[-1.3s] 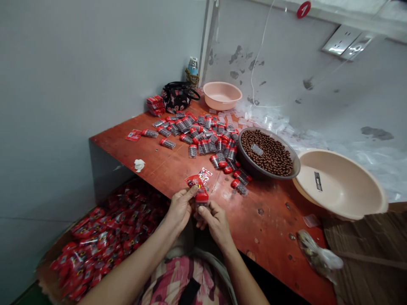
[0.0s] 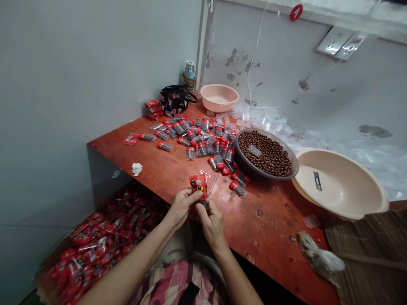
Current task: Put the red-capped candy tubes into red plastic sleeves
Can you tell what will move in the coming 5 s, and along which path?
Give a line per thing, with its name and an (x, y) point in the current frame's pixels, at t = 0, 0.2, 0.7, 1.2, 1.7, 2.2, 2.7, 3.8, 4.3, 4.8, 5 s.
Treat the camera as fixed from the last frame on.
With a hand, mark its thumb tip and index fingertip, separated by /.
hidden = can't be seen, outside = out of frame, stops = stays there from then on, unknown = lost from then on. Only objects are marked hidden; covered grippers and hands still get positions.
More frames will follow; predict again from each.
red plastic sleeve: (199, 185) (198, 186) (198, 188) (193, 191) hidden hidden hidden hidden hidden hidden hidden
red plastic sleeve: (205, 175) (205, 175) (205, 175) (205, 175) (205, 175) (205, 175) (202, 193) (196, 188) (197, 186) (202, 185) (203, 187)
red-capped candy tube: (238, 188) (238, 188) (238, 188) (238, 188) (238, 188) (238, 188) (238, 188) (205, 204) stops
left hand: (201, 194)/(204, 195) (202, 195)/(206, 196) (202, 198)/(200, 202) (199, 201)/(201, 205) (168, 216)/(170, 211) (199, 183)/(203, 177) (200, 195)/(204, 196) (196, 188)/(197, 190) (199, 187)/(198, 192) (205, 193)/(204, 197) (205, 195)/(205, 201)
right hand: (200, 205)/(198, 206) (200, 206)/(197, 207) (201, 205)/(198, 207) (200, 204)/(202, 204) (200, 201)/(200, 204) (206, 198)/(205, 200) (203, 190)/(205, 183) (207, 211)/(204, 207) (208, 208)/(205, 206) stops

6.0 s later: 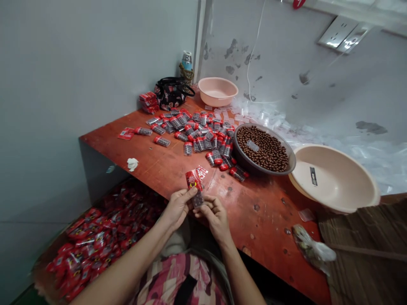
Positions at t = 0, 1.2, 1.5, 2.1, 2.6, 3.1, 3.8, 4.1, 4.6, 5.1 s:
red plastic sleeve: (202, 173) (201, 174) (201, 184) (193, 186) (189, 181) (197, 181) (197, 181) (198, 181) (197, 183) (194, 183)
red-capped candy tube: (237, 175) (237, 175) (237, 175) (234, 173) (207, 198) (202, 200) (201, 197) (202, 195) (201, 195) (197, 195)
left hand: (198, 191)/(200, 197) (197, 182)/(202, 176) (197, 187)/(200, 181) (194, 190)/(194, 193) (191, 184)/(191, 184) (197, 185)/(199, 189) (201, 189)/(201, 193) (202, 191)/(204, 196) stops
right hand: (203, 203)/(204, 198) (209, 187)/(210, 184) (206, 182)/(209, 175) (235, 178)/(238, 175) (212, 203)/(207, 200) (207, 203)/(202, 201) (205, 202)/(201, 199) (207, 201)/(201, 198) (207, 201)/(202, 199) (204, 204)/(201, 199)

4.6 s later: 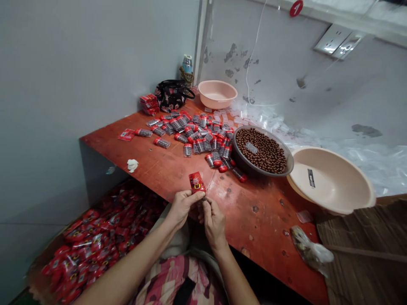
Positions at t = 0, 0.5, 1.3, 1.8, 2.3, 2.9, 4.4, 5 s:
red plastic sleeve: (197, 184) (194, 184) (194, 186) (197, 187) (179, 196) hidden hidden hidden
red-capped candy tube: (200, 197) (197, 196) (196, 197) (199, 193) (183, 199) hidden hidden hidden
red plastic sleeve: (127, 135) (127, 135) (127, 135) (127, 135) (127, 135) (127, 135) (125, 135) (166, 148)
left hand: (203, 194)/(203, 200) (201, 194)/(204, 197) (195, 194)/(196, 201) (198, 197)/(200, 200) (187, 208)/(191, 213) (162, 211)/(164, 205) (132, 135)/(122, 133) (169, 147)/(165, 142)
right hand: (206, 202)/(201, 201) (203, 205)/(200, 201) (202, 205)/(202, 201) (203, 204)/(204, 200) (186, 204)/(190, 201) (196, 201)/(195, 202) unknown

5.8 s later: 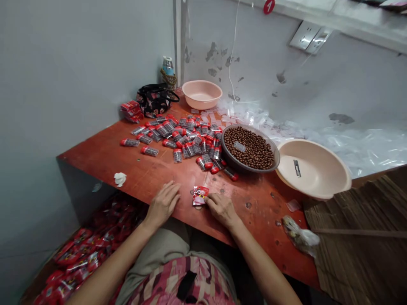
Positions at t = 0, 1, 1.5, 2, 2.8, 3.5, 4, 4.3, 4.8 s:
red plastic sleeve: (200, 196) (202, 194) (202, 195) (200, 196) (197, 194) (190, 188) (197, 186) stops
red-capped candy tube: (231, 174) (231, 174) (231, 174) (230, 178) (228, 185) (201, 202) stops
left hand: (177, 196)/(181, 185) (200, 201)/(204, 191) unknown
right hand: (208, 203)/(204, 201) (214, 202)/(209, 197) (205, 195)/(208, 186) (230, 177)/(225, 170) (226, 186)/(235, 181) (203, 212)/(203, 207) (205, 209)/(206, 206) stops

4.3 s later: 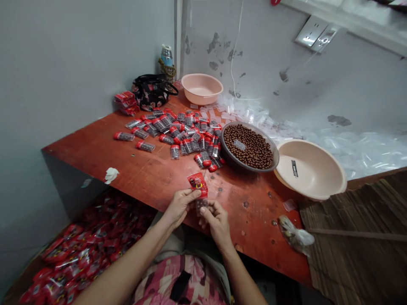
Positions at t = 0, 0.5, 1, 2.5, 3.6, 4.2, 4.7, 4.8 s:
red plastic sleeve: (198, 184) (196, 184) (193, 186) (186, 196) hidden hidden hidden hidden
red-capped candy tube: (202, 201) (201, 200) (198, 198) (189, 204) hidden hidden hidden hidden
red plastic sleeve: hidden hidden hidden (198, 193) (200, 190) (193, 193) (174, 184) (173, 185)
red-capped candy tube: hidden hidden hidden (206, 159) (206, 159) (205, 160) (203, 162) (198, 175)
left hand: (201, 192)/(203, 196) (202, 193)/(203, 198) (199, 198)/(202, 200) (192, 205)/(194, 208) (198, 200)/(203, 192) (191, 195)/(192, 200) (173, 183)/(174, 183) (173, 182)/(173, 182)
right hand: (203, 208)/(202, 205) (203, 205)/(202, 205) (200, 207)/(200, 204) (195, 210)/(196, 208) (208, 195)/(210, 189) (206, 165)/(199, 159) (205, 166)/(206, 166) (205, 175)/(205, 175)

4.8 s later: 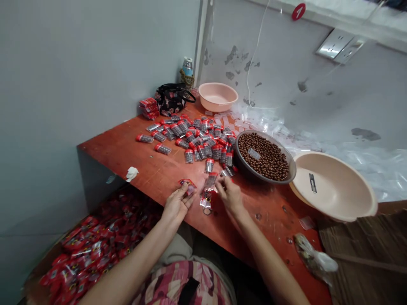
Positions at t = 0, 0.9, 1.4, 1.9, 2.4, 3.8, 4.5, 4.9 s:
red plastic sleeve: (188, 188) (174, 188) (187, 189) (194, 186) (200, 187) (195, 191) (193, 202) (186, 194)
red-capped candy tube: (211, 180) (196, 200) (195, 204) (200, 203) (204, 203) (199, 206) (194, 209) (189, 204)
left hand: (187, 185)/(187, 186) (173, 187)/(173, 187) (187, 188)/(188, 191) (197, 193)/(199, 196) (203, 197)/(204, 201) (198, 202)/(201, 206) (196, 213)/(197, 214) (187, 205)/(191, 210)
right hand: (218, 181)/(218, 181) (194, 204)/(196, 198) (192, 210)/(194, 204) (197, 210)/(199, 205) (201, 208)/(203, 207) (202, 211)/(204, 208) (193, 220)/(202, 215) (192, 215)/(196, 211)

